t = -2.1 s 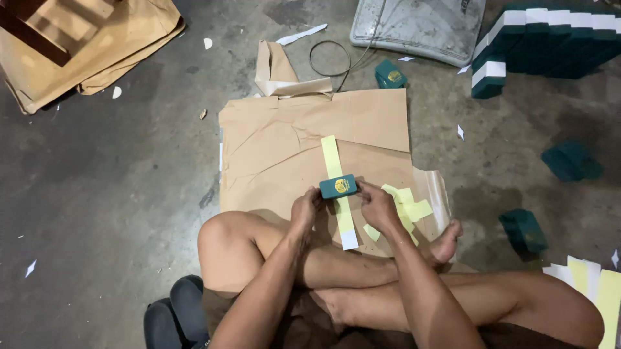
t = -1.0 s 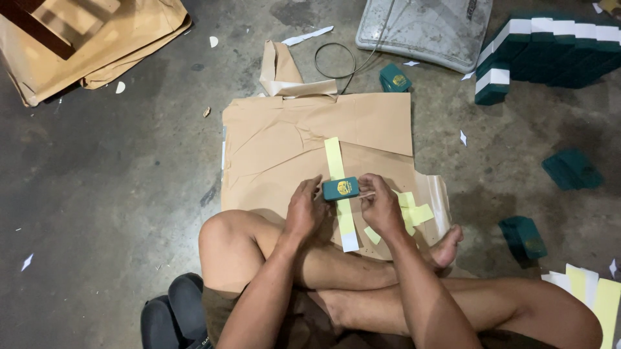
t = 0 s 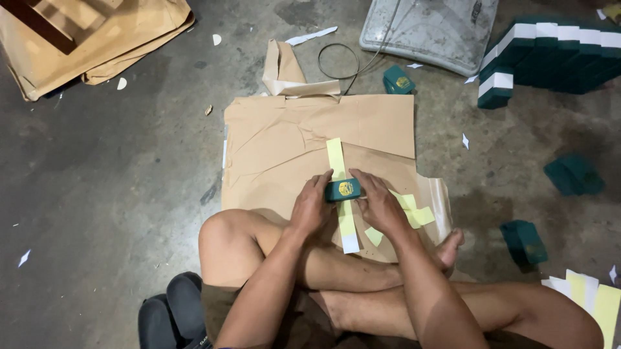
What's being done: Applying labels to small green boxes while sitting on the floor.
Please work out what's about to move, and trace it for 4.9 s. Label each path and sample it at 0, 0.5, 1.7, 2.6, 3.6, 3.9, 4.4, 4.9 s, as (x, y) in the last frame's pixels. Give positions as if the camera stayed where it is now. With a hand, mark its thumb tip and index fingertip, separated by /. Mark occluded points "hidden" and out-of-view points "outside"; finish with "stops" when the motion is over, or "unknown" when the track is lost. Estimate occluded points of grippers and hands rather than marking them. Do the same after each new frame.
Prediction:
white label strip with yellow backing: (344, 205) (344, 205) (344, 205) (344, 205) (331, 209) (337, 199) (337, 194) (339, 201)
left hand: (335, 203)/(330, 169) (330, 208)/(320, 170) (328, 199)/(317, 188) (334, 190)/(326, 187) (329, 189)/(325, 186) (330, 191)/(325, 186) (325, 203)/(336, 194) (329, 209)/(333, 202)
right hand: (360, 200)/(354, 169) (362, 208)/(354, 169) (358, 203)/(369, 180) (353, 190)/(357, 180) (340, 188)/(336, 186) (338, 201)/(339, 199) (346, 201)/(343, 196) (353, 203)/(351, 207)

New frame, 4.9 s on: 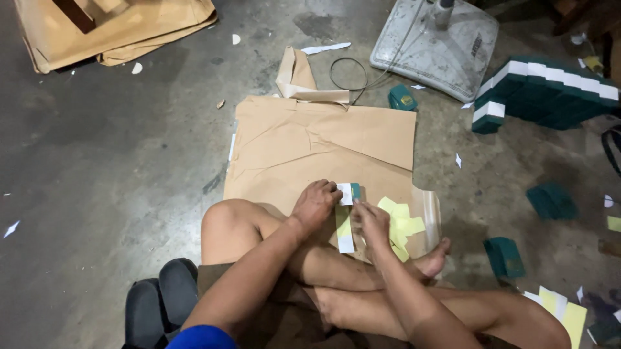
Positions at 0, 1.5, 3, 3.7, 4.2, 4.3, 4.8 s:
white label strip with yellow backing: (344, 199) (342, 202) (346, 191) (341, 185) stops
left hand: (333, 206)/(337, 200) (339, 204)/(338, 193) (336, 201)/(337, 193) (337, 195)/(333, 192) (343, 189)/(328, 189) (342, 189)/(329, 189) (339, 181)/(329, 182)
right hand: (355, 203)/(352, 208) (351, 236)/(346, 226) (349, 204)/(346, 184) (346, 190)/(348, 188) (347, 189)/(349, 187) (346, 189)/(348, 187) (344, 192)/(366, 176)

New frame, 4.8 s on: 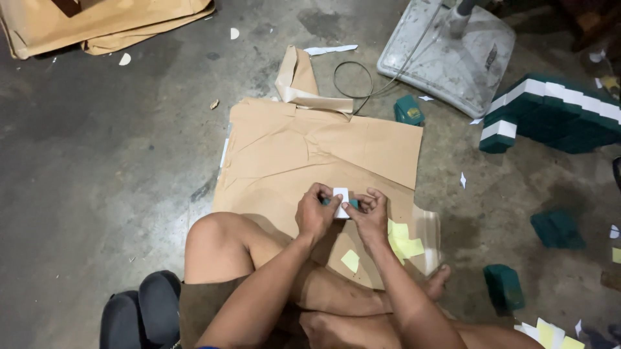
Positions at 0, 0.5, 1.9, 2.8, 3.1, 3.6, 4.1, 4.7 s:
green box with gold emblem: (341, 203) (341, 200) (355, 208) (470, 167) (516, 167) (513, 149) (515, 149) (521, 148)
white label strip with yellow backing: (341, 201) (338, 194) hidden (468, 168) (517, 163) (515, 141) (518, 141) (525, 141)
left hand: (341, 196)/(329, 196) (341, 222)/(349, 198) (361, 235)/(360, 186) (349, 237)/(317, 188) (348, 239)/(317, 190) stops
right hand: (345, 206)/(368, 190) (350, 203)/(369, 189) (351, 228)/(357, 191) (481, 179)/(480, 178) (538, 168)/(534, 168) (538, 144)/(528, 152) (512, 157)/(550, 156) (501, 145)/(566, 146)

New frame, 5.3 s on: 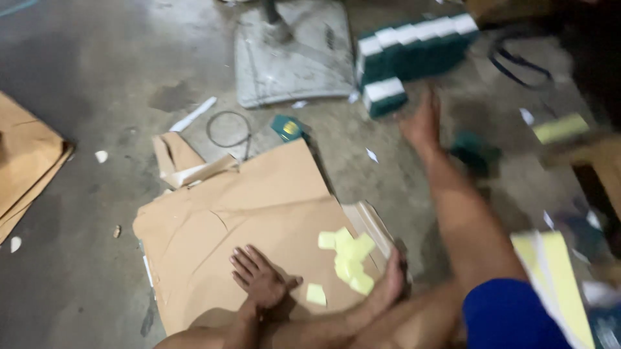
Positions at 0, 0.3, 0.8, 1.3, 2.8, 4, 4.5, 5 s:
green box with gold emblem: (474, 154) (474, 154) (474, 154) (474, 154) (474, 154) (474, 154) (474, 154) (488, 147)
left hand: (301, 278)/(246, 249) (299, 278)/(247, 249) (291, 287)/(253, 248) (295, 281)/(261, 246) (281, 284)/(266, 262) (269, 271)/(263, 264) (357, 236)/(346, 225) (469, 136)/(460, 137)
right hand: (395, 117)/(426, 84) (506, 175)/(510, 161) (554, 338)/(565, 316) outside/(548, 333) unknown

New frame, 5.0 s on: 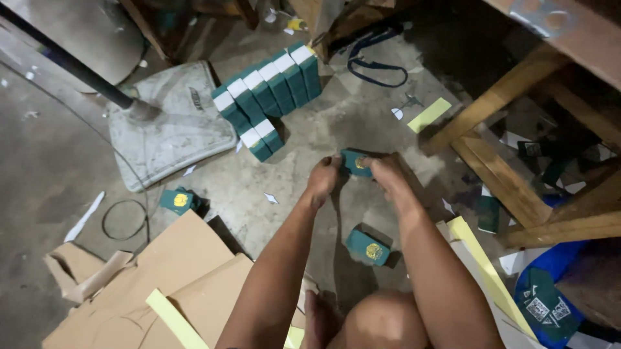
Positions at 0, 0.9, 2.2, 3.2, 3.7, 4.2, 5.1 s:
green box with gold emblem: (357, 163) (351, 177) (214, 284) (214, 323) (202, 330) (216, 323) (212, 334)
left hand: (336, 159)/(334, 159) (337, 186)/(336, 158) outside outside outside outside outside
right hand: (359, 160)/(364, 160) (353, 195)/(368, 155) outside/(162, 310) outside/(150, 346) outside outside outside

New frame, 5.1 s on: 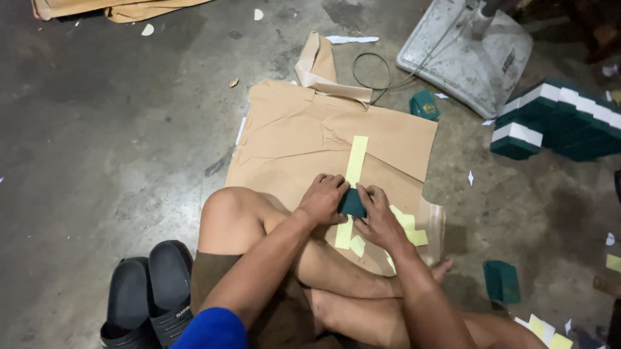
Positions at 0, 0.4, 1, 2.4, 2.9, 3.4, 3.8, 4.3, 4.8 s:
green box with gold emblem: (352, 203) (355, 202) (359, 199) (357, 195) (366, 189) stops
left hand: (346, 217)/(350, 184) (345, 217)/(349, 187) (354, 218)/(356, 180) (349, 196)/(336, 187) (351, 202)/(357, 165) (353, 197)/(359, 171) (349, 199)/(351, 166) (342, 211)/(340, 192) (338, 195)/(342, 198)
right hand: (358, 220)/(361, 184) (354, 220)/(368, 178) (358, 216)/(364, 174) (367, 196)/(368, 194) (378, 207)/(379, 188) (378, 203)/(374, 189) (380, 206)/(380, 177) (377, 216)/(372, 188) (377, 216)/(366, 190)

